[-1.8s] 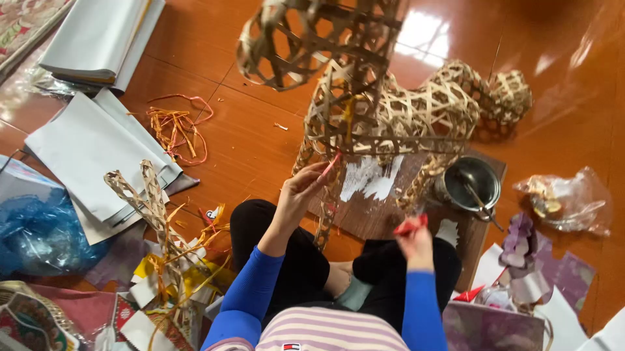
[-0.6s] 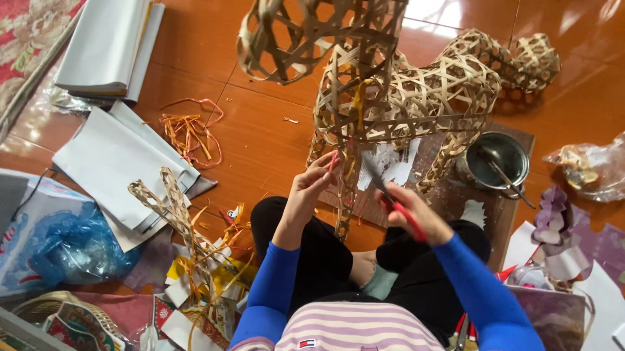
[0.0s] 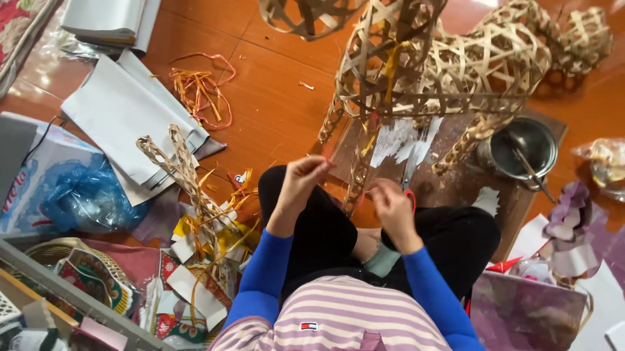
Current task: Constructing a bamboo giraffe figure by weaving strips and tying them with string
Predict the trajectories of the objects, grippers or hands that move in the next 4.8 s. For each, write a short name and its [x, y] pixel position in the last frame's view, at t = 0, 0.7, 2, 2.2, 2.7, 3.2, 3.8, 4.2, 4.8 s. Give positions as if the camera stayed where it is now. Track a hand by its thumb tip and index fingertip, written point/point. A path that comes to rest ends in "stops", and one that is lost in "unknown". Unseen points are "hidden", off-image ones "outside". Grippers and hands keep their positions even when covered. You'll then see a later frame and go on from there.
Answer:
large woven bamboo giraffe figure: [400, 59] [400, 59] [503, 94] [491, 90] [497, 82] [508, 65] [512, 63] [519, 67] [512, 75]
short red tying string: [347, 179] [373, 154] [422, 143] [428, 142] [476, 158] [533, 132] outside outside outside
left hand: [331, 165]/[332, 163] [270, 163]/[260, 158] [390, 152]/[386, 124] [398, 145]/[394, 117] [393, 146]/[389, 125] [390, 141]/[385, 122] [392, 142]/[391, 119] [392, 142]/[388, 125] [390, 142]/[394, 123]
right hand: [373, 190]/[374, 182] [359, 180]/[380, 158] [447, 163]/[454, 149] [443, 165]/[452, 150] [467, 166]/[481, 149] outside outside outside [600, 52]/outside

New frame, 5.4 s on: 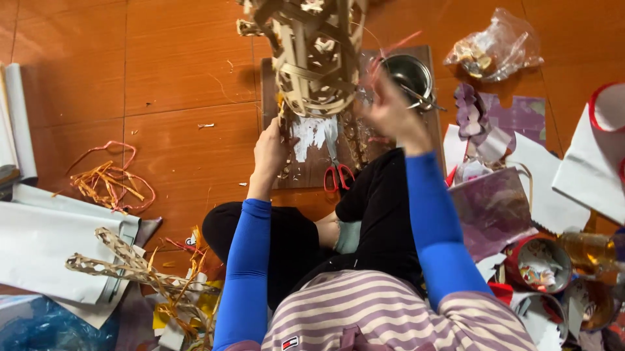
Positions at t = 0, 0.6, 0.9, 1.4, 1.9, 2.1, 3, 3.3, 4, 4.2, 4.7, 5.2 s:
large woven bamboo giraffe figure: [312, 59] [309, 60] [305, 84] [305, 84] [305, 84] [305, 84] [305, 84] [305, 84] [248, 72] [213, 96] [226, 108] [226, 108]
short red tying string: [383, 57] [353, 123] [334, 172] [331, 152] [340, 145] [335, 158] [328, 177] [332, 155] [324, 148] [313, 156] [284, 171] [285, 173]
left hand: [298, 141]/[283, 122] [291, 142]/[276, 114] [311, 171]/[312, 159] [311, 160]/[317, 161] [335, 160]/[339, 165] [334, 169]/[337, 169] [319, 169]/[318, 168] [281, 137]/[280, 136] [298, 157]/[276, 143] [293, 159]/[269, 148] [280, 176]/[267, 167] [251, 165]/[242, 158]
right hand: [351, 110]/[358, 65] [343, 134]/[348, 121] [332, 177]/[325, 174] [343, 149]/[340, 155] [353, 127]/[347, 136] [349, 130]/[342, 138] [319, 171]/[318, 170] [336, 157]/[331, 156] [333, 152]/[326, 146] [319, 156]/[311, 153] [290, 173]/[288, 173] [290, 174]/[290, 173]

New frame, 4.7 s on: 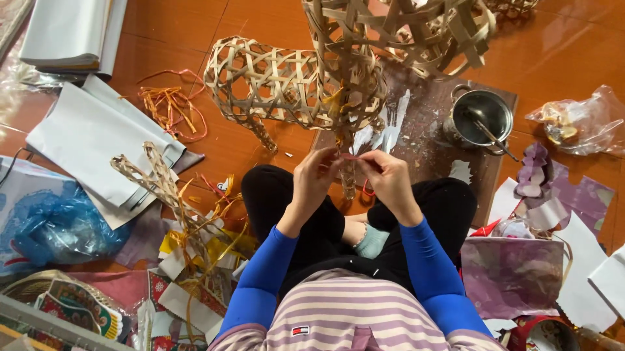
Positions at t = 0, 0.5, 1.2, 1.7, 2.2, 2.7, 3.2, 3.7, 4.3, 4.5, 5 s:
large woven bamboo giraffe figure: [327, 78] [327, 78] [328, 80] [326, 81] [327, 80] [328, 80] [319, 63] stops
short red tying string: [352, 158] [355, 159] [368, 151] [367, 123] [359, 124] [352, 129] stops
left hand: [345, 161]/[336, 147] [328, 139]/[323, 129] [342, 126]/[342, 129] [346, 135]/[338, 132] [346, 140]/[333, 133] [344, 138]/[333, 133] [339, 135]/[328, 136] [335, 132]/[328, 136] [333, 132]/[327, 137] [336, 133]/[330, 134] [339, 131]/[334, 131]
right hand: [357, 162]/[355, 161] [360, 162]/[360, 161] [373, 153]/[374, 153] [370, 122]/[370, 124] [363, 124]/[361, 125] [353, 133]/[346, 130] [343, 134]/[343, 124] [346, 135]/[346, 134] [349, 136]/[341, 126] [350, 137]/[342, 128] [344, 130]/[336, 126]

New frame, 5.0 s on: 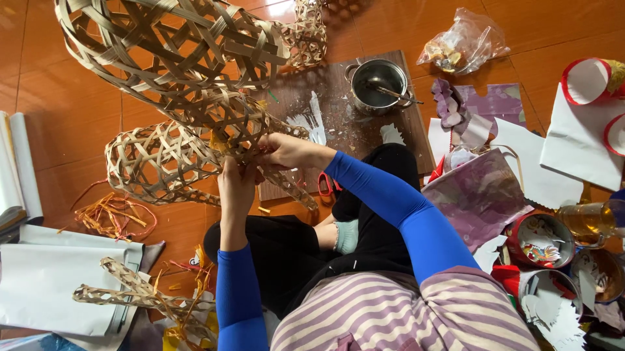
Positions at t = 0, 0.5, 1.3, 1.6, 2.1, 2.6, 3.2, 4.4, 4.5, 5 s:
large woven bamboo giraffe figure: [203, 115] [202, 117] [207, 131] [203, 119] [198, 113] [196, 118] [198, 121] [201, 128] stops
short red tying string: [260, 153] [261, 147] [254, 158] [254, 152] [251, 151] [246, 153] stops
left hand: [253, 163]/[249, 166] [255, 163]/[232, 162] [255, 172]/[245, 167] [254, 166]/[245, 163] [249, 166]/[244, 164] [243, 167]/[239, 162] [242, 170]/[240, 165] [234, 174]/[232, 173] [236, 173]/[232, 173] [238, 171]/[240, 166]
right hand: [255, 161]/[249, 161] [258, 163]/[252, 161] [247, 161]/[242, 160] [252, 163]/[251, 163] [246, 161]/[251, 163] [240, 159]/[247, 163] [243, 160]/[249, 165] [246, 150]/[258, 158] stops

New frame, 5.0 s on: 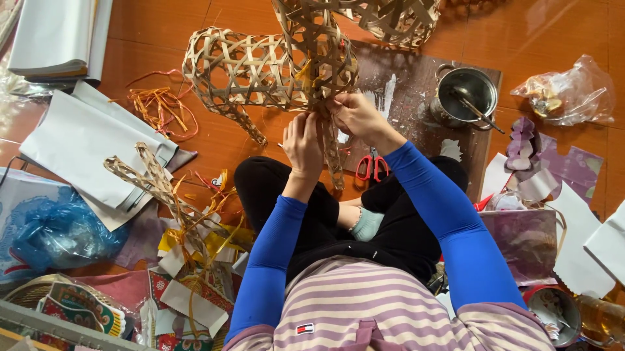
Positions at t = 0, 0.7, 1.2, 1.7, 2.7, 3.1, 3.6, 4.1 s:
short red tying string: [327, 105] [330, 106] [331, 106] [329, 106] [326, 106] [328, 104] [329, 105] [343, 113]
left hand: [314, 117]/[317, 114] [318, 118]/[321, 112] [328, 115]/[321, 113] [319, 125]/[313, 120] [323, 117]/[321, 112] stops
right hand: [326, 98]/[336, 116] [327, 101]/[337, 117] [328, 104]/[335, 118] [331, 105]/[333, 112] [323, 99]/[332, 116] [322, 99]/[328, 114] [326, 103]/[329, 116] [333, 115]/[332, 96]

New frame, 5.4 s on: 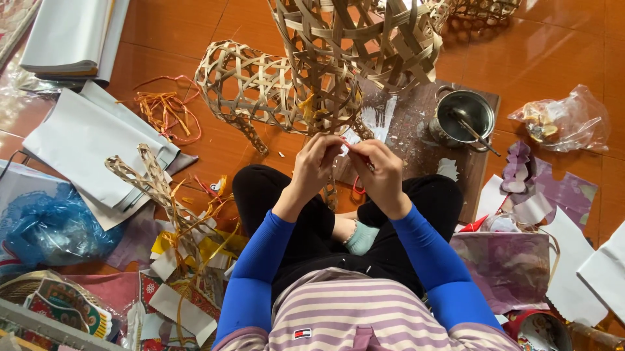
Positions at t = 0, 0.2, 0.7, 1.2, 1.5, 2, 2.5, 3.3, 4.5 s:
large woven bamboo giraffe figure: [317, 78] [317, 78] [317, 78] [305, 73] [308, 70] [307, 74] [311, 72] [321, 80] [321, 80]
short red tying string: [346, 144] [344, 150] [338, 153] [331, 163] [333, 156] [336, 145] [330, 148] [337, 156] [349, 151]
left hand: [339, 147]/[343, 143] [344, 152]/[345, 142] [336, 149]/[342, 146] [327, 153]/[326, 148] [328, 160]/[330, 155] [332, 143]/[334, 144] [327, 150]/[328, 153] [333, 158]/[337, 159] [336, 155]/[340, 148]
right hand: [350, 151]/[348, 147] [344, 158]/[341, 156] [346, 145]/[339, 138] [345, 160]/[348, 159] [343, 162]/[343, 161] [340, 145]/[332, 137] [337, 148]/[337, 151] [344, 145]/[342, 146] [336, 162]/[340, 157]

